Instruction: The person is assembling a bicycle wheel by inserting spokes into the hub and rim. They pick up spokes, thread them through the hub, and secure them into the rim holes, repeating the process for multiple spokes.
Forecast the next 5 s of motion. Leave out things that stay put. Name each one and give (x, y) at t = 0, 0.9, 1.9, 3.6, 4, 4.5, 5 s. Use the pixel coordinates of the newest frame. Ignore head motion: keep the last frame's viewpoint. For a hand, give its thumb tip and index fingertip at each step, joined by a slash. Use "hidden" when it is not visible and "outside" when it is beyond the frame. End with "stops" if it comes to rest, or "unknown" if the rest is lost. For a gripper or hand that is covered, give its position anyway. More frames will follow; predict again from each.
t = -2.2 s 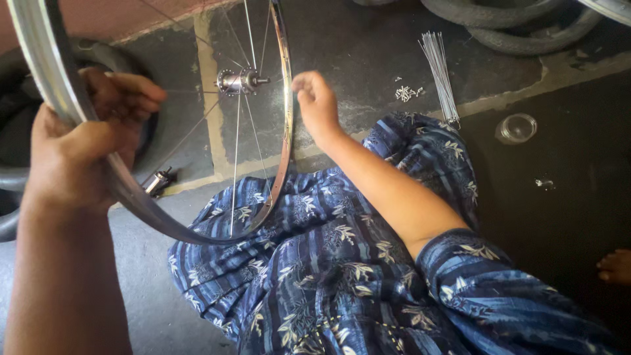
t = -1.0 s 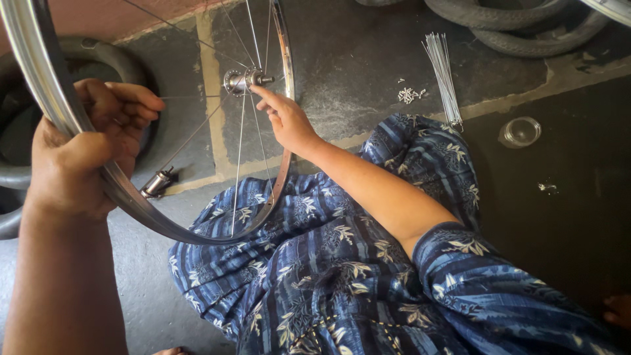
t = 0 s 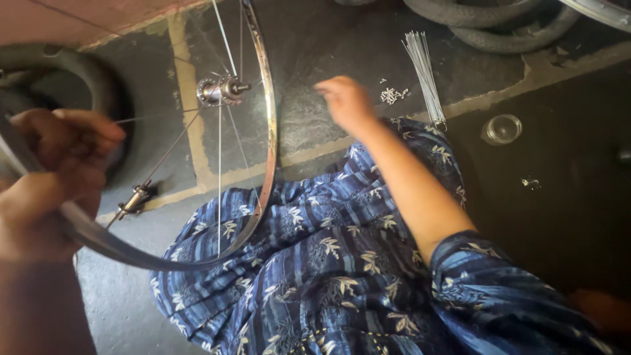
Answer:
partly spoked silver bicycle wheel: (217, 91) (220, 83) hidden (218, 72) (218, 70) (207, 81) (248, 91)
left hand: (71, 183)/(53, 176) (79, 173)/(86, 146) unknown
right hand: (329, 95)/(320, 87) (393, 90)/(392, 83) (377, 164)/(366, 146) (397, 97)/(397, 92) (402, 77)/(402, 77) (311, 208)/(310, 202) (331, 231)/(324, 227)

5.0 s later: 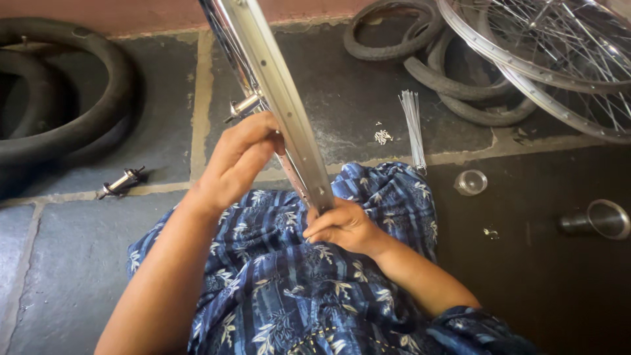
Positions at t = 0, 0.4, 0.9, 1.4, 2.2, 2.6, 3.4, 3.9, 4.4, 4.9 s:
small silver spoke nipple: hidden (308, 238) (312, 249) hidden hidden hidden hidden hidden (289, 130) (286, 132)
left hand: (271, 148)/(290, 135) (294, 135)/(302, 131) (301, 147)/(308, 146) (284, 138)/(288, 132) (282, 129)/(288, 119) (278, 129)/(283, 119) (280, 125)/(296, 116) (279, 129)/(294, 117) (281, 125)/(298, 119) (277, 131)/(291, 128)
right hand: (312, 242)/(306, 236) (314, 247)/(310, 239) (316, 253)/(313, 245) (353, 200)/(349, 201) (286, 143)/(283, 122) (286, 138)/(283, 125) (297, 149)/(290, 127) (301, 154)/(291, 130) (307, 159)/(321, 124) (310, 169)/(325, 137)

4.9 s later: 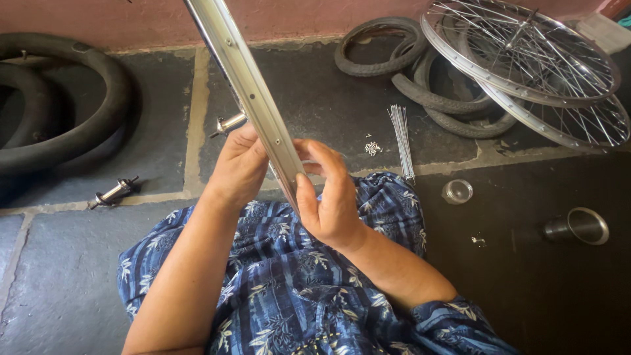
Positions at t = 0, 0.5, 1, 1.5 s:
right hand: (300, 176)/(315, 145) (313, 199)/(318, 175) (313, 204)/(316, 180) (314, 204)/(317, 180)

